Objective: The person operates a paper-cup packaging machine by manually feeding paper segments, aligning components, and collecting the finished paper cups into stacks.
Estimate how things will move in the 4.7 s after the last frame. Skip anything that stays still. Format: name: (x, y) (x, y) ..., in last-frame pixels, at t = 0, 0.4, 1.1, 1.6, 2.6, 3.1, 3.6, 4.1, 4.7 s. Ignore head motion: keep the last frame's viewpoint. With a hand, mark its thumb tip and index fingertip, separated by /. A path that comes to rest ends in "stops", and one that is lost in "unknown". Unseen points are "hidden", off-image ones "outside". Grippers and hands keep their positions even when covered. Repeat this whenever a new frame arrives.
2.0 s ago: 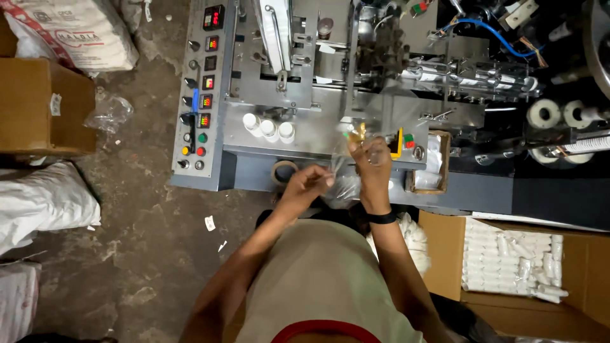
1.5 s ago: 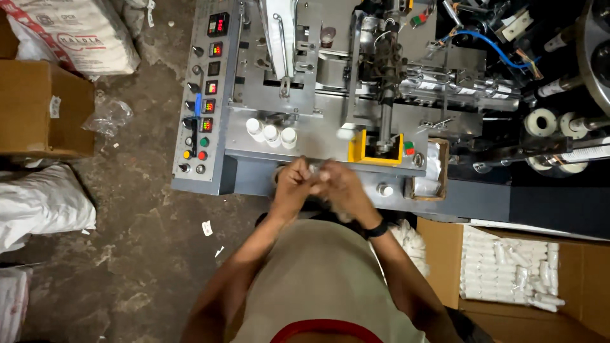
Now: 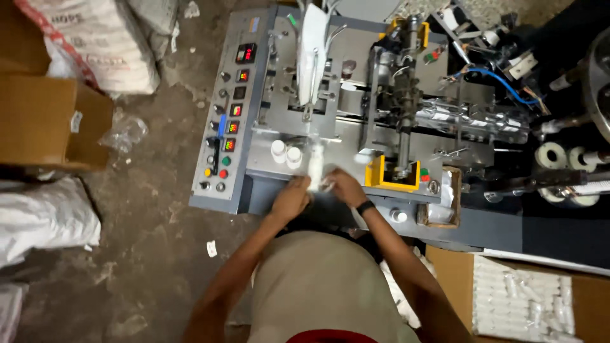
stack of white paper cups: (315, 169) (352, 192) (430, 232) (433, 224) hidden hidden hidden hidden hidden
stack of white paper cups: (295, 157) (295, 157) (295, 157) (295, 157) (295, 157) (295, 157) (295, 157) (295, 157) (308, 172)
clear plastic sleeve: (316, 164) (348, 195) (427, 225) (438, 223) hidden hidden hidden hidden hidden
clear plastic sleeve: hidden hidden hidden hidden (392, 194) (344, 185) (335, 203) (315, 201) (308, 167)
left hand: (308, 196)/(310, 181) (334, 185)/(341, 175) (405, 229)/(405, 224) (424, 221)/(426, 216) (369, 196)/(369, 193) (328, 183)/(329, 188) (334, 206)/(319, 210) (319, 211)/(321, 213) (309, 196)/(311, 186)
right hand: (326, 189)/(324, 183) (351, 189)/(346, 176) (431, 249)/(439, 221) (427, 238)/(440, 204) (419, 177)/(428, 159) (346, 198)/(345, 188) (334, 214)/(339, 204) (335, 216)/(323, 213) (317, 179)/(319, 167)

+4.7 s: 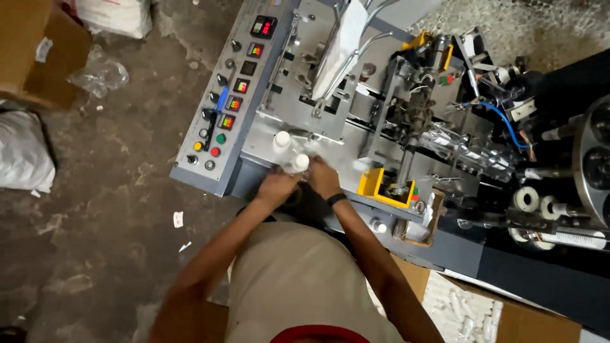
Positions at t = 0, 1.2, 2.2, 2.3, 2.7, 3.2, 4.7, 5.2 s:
stack of white paper cups: (298, 165) (425, 257) hidden hidden hidden hidden hidden hidden
clear plastic sleeve: (299, 160) (427, 256) hidden hidden hidden hidden hidden hidden
tall stack of white paper cups: hidden hidden hidden hidden (498, 285) (404, 246) (360, 184) (328, 172)
short stack of white paper cups: (378, 227) (378, 227) (378, 227) (378, 227) hidden hidden (314, 189) (297, 194)
left hand: (294, 189)/(299, 179) (426, 250)/(430, 248) (450, 271)/(448, 253) (484, 268)/(487, 241) (481, 253)/(474, 260) (361, 250)/(349, 237) (317, 195)/(316, 194) (295, 194)/(290, 195)
right hand: (305, 174)/(311, 162) (415, 269)/(427, 239) unknown

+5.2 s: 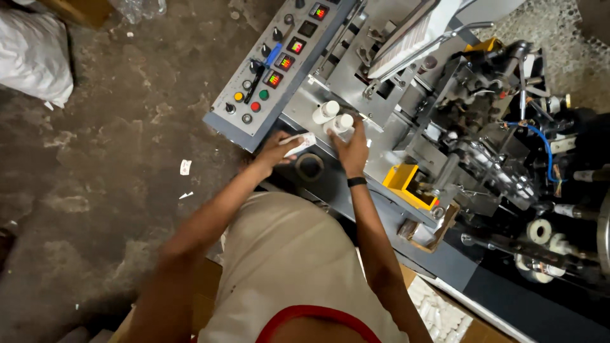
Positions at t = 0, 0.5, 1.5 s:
tall stack of white paper cups: (338, 125) (343, 121) (353, 113)
short stack of white paper cups: (299, 144) (336, 144) (394, 137)
left hand: (299, 139)/(293, 141) (325, 135)/(329, 143) (359, 140)/(355, 148)
right hand: (329, 131)/(348, 116) (356, 140)/(361, 130) (396, 172)/(405, 165)

